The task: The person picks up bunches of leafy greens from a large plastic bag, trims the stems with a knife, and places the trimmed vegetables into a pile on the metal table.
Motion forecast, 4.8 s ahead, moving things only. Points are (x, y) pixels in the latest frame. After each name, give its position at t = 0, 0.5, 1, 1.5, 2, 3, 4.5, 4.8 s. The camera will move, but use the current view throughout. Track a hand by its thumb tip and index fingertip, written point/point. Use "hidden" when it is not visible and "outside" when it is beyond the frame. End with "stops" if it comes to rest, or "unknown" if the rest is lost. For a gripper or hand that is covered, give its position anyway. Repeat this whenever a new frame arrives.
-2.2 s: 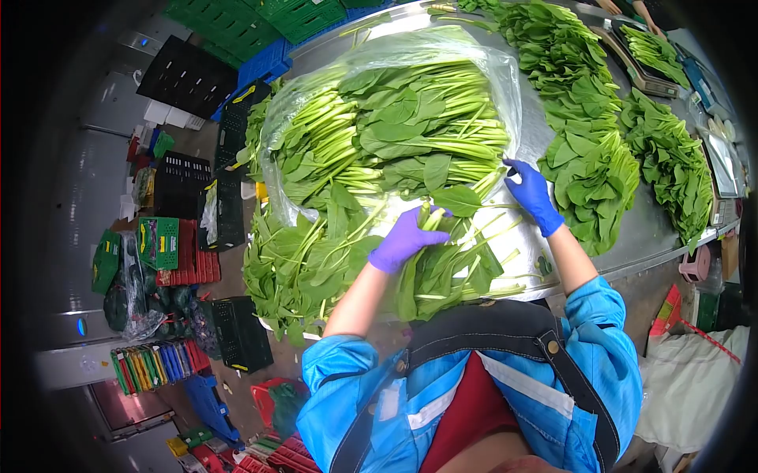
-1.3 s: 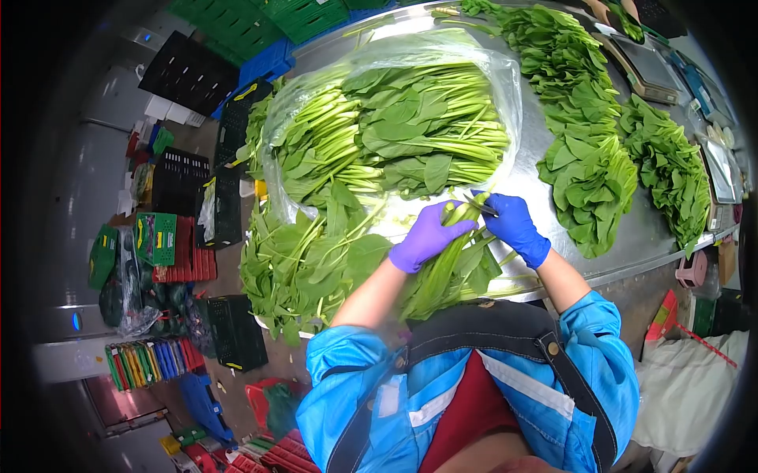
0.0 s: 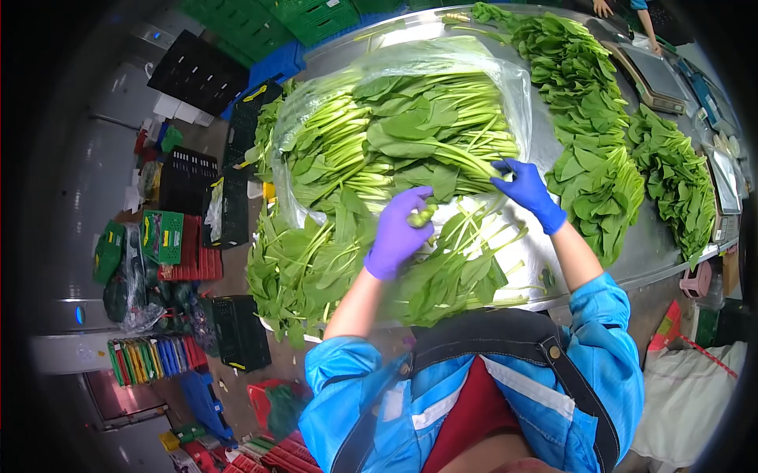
curved knife with wooden handle: (500, 215) (505, 209) (511, 202) (503, 222) (500, 217) hidden hidden hidden
bunch of leafy greens: (412, 239) (428, 252) (424, 252) (442, 262) (434, 264) (392, 257) (430, 251) (425, 254)
leafy green stalk: (441, 150) (429, 168) (438, 160) (467, 233) (458, 235) (460, 256) hidden hidden
left hand: (431, 221)/(427, 212) (451, 246)/(447, 236) (460, 263)/(456, 253) (462, 264)/(465, 241) (450, 261)/(457, 235) (424, 244)/(421, 225) (457, 247)/(447, 226) (453, 256)/(445, 227)
right hand: (497, 182)/(495, 163) (461, 215)/(469, 184) (485, 210)/(483, 187) (494, 227)/(491, 205) (498, 222)/(490, 206) (490, 244)/(486, 233) (499, 199)/(508, 193) (500, 201)/(506, 191)

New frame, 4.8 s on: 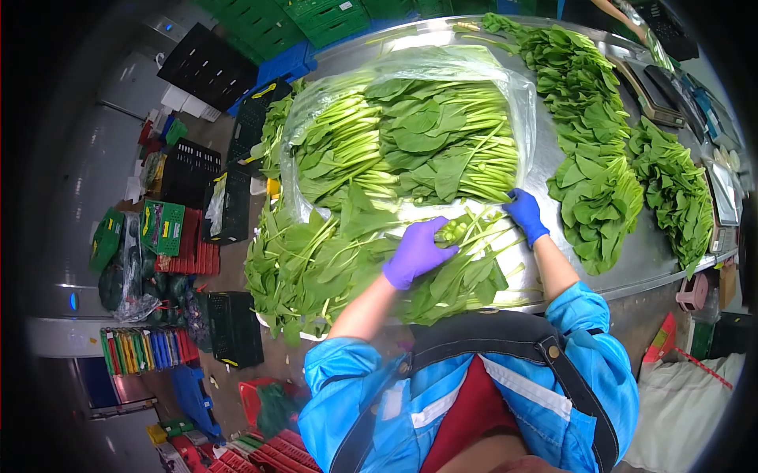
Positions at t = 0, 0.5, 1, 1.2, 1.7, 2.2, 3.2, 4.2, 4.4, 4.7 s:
curved knife with wooden handle: hidden hidden (504, 215) (487, 218) (497, 219) (507, 221) (524, 221) (502, 225) (519, 226) (518, 227)
bunch of leafy greens: (430, 248) (463, 209) (452, 237) (449, 249) (446, 257) (438, 268) (455, 260) (441, 252) (423, 251) (432, 254)
left hand: (457, 251)/(450, 223) (481, 209)/(491, 199) (468, 250)/(471, 212) (465, 266)/(470, 219) (458, 272)/(462, 230) (462, 269)/(469, 243) (475, 273)/(487, 252) (461, 261)/(462, 241) (440, 241)/(443, 225) (442, 250)/(452, 221)
right hand: (503, 205)/(509, 195) (507, 205)/(512, 194) (499, 213)/(493, 186) (487, 226)/(473, 196) (474, 233)/(469, 211) (483, 236)/(476, 229) (498, 238)/(508, 229) (482, 234)/(481, 222) (490, 232)/(489, 224) (485, 189)/(484, 175)

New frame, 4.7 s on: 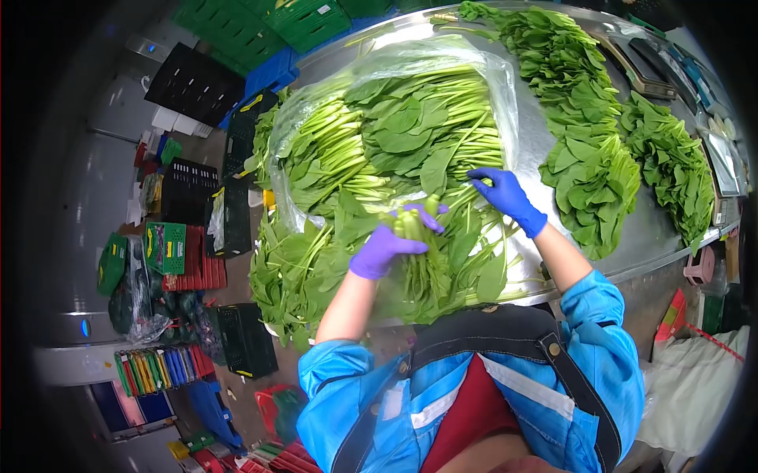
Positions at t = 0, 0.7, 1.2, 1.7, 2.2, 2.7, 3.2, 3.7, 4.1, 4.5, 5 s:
curved knife with wooden handle: (509, 220) (509, 221) (509, 222) (504, 214) (497, 202) (505, 207) (492, 195) (482, 196) (476, 196) (487, 192) (499, 188)
bunch of leafy greens: (418, 258) (407, 252) (415, 253) (429, 248) (441, 251) (433, 260) (436, 256) (440, 224) (447, 237) (423, 232) (471, 209)
left hand: (428, 253)/(436, 222) (416, 240)/(423, 200) (428, 242)/(433, 199) (445, 244)/(451, 198) (455, 269)/(467, 220) (436, 282)/(453, 233) (442, 266)/(460, 209) (410, 209)/(432, 171) (438, 224)/(451, 186) (401, 220)/(418, 180) (475, 144)/(476, 136)
right hand: (472, 183)/(470, 169) (497, 183)/(498, 172) (494, 181)/(494, 175) (501, 183)/(497, 172) (490, 204)/(484, 173) (491, 212)/(483, 193) (459, 199)/(455, 198) (458, 204)/(453, 173) (464, 204)/(460, 187) (500, 214)/(493, 197) (477, 224)/(478, 179)

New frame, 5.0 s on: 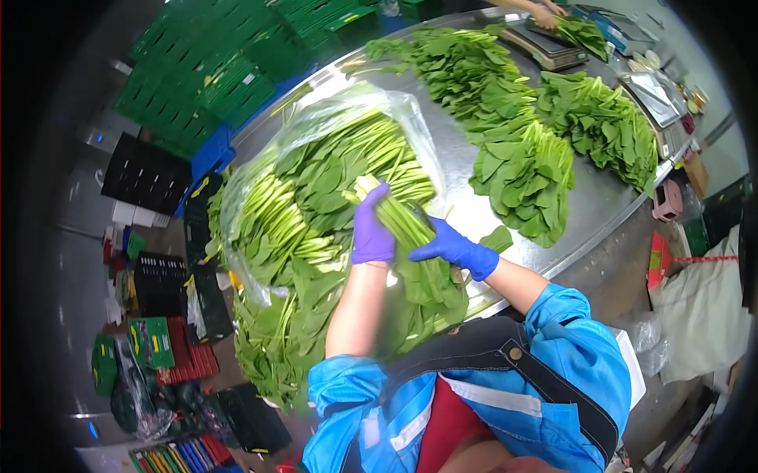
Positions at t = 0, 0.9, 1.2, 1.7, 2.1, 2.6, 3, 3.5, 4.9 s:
curved knife with wooden handle: (423, 218) (468, 231) (481, 235) (435, 278) (428, 279) (458, 259) (448, 258) (466, 256) (453, 259)
bunch of leafy greens: (411, 242) (517, 155) stops
loose leaves and stem trimmings: (420, 305) (411, 283) (368, 319) (297, 349) (260, 333) stops
large bunch of leafy greens: (361, 180) (361, 180) (361, 180) (361, 180) (361, 180) (359, 193) (351, 194) (355, 246) (343, 249)
left hand: (386, 187)/(388, 178) (472, 298)/(470, 250) (438, 311)/(439, 283) (309, 347)/(314, 339) (288, 269)/(283, 267) (327, 196)/(333, 158) (339, 178)/(341, 169) (350, 297)/(354, 269) (426, 284)/(420, 274)
right hand: (411, 257)/(402, 215) (515, 143)/(539, 126) (462, 211)/(449, 212) (420, 265)/(407, 279) (417, 284)/(404, 295) (444, 256)/(431, 262) (435, 257)/(421, 262) (454, 255)/(442, 261) (455, 261)/(443, 251)

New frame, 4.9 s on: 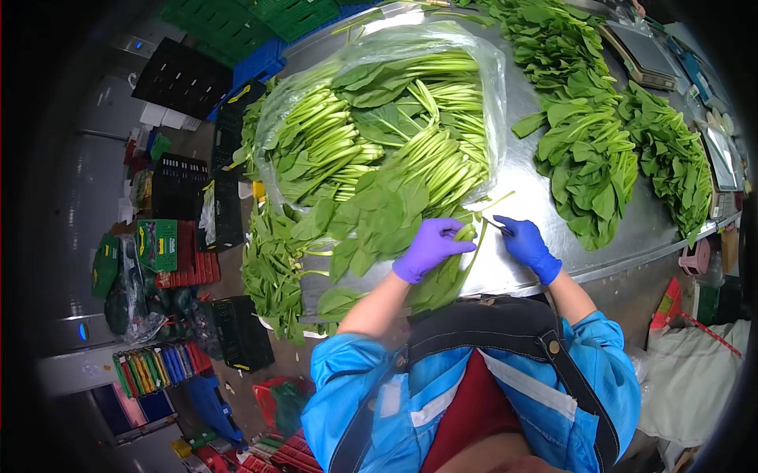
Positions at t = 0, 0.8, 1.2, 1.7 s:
curved knife with wooden handle: (502, 229) (503, 211) (502, 205) (500, 196)
leafy green stalk: (448, 270) (462, 262) (433, 236) (433, 236)
left hand: (474, 249)/(469, 236) (473, 234)/(465, 205) (425, 195)/(437, 185) (452, 216)/(447, 196)
right hand: (503, 232)/(495, 218) (486, 229)/(492, 231) (466, 168)/(464, 154) (483, 193)/(481, 178)

